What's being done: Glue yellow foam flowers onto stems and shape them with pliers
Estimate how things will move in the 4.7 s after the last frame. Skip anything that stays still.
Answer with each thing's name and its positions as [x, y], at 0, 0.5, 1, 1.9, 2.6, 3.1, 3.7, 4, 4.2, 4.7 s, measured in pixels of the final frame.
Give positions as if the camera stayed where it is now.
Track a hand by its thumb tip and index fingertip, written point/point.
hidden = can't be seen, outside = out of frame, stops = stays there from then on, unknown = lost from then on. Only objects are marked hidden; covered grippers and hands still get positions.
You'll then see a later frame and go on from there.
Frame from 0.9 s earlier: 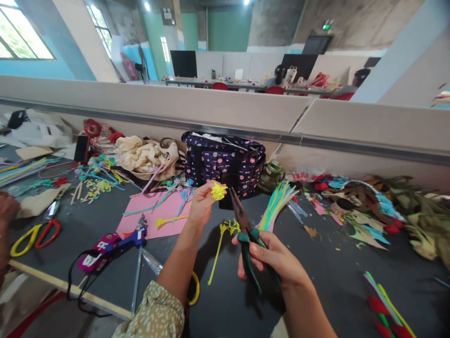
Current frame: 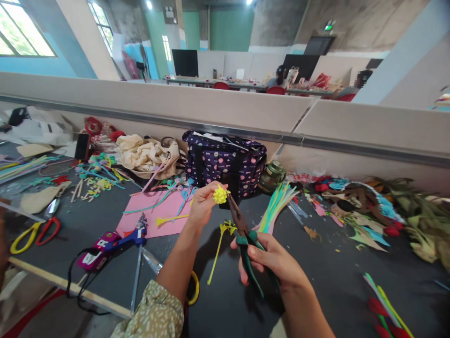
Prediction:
right hand: [248, 249]/[234, 244] [241, 241]/[242, 246] [243, 243]/[243, 246] [241, 241]/[239, 241] [246, 243]/[235, 238] [246, 243]/[235, 238] [242, 238]/[242, 243] [242, 239]/[242, 242] [248, 241]/[242, 239] [247, 243]/[236, 237]

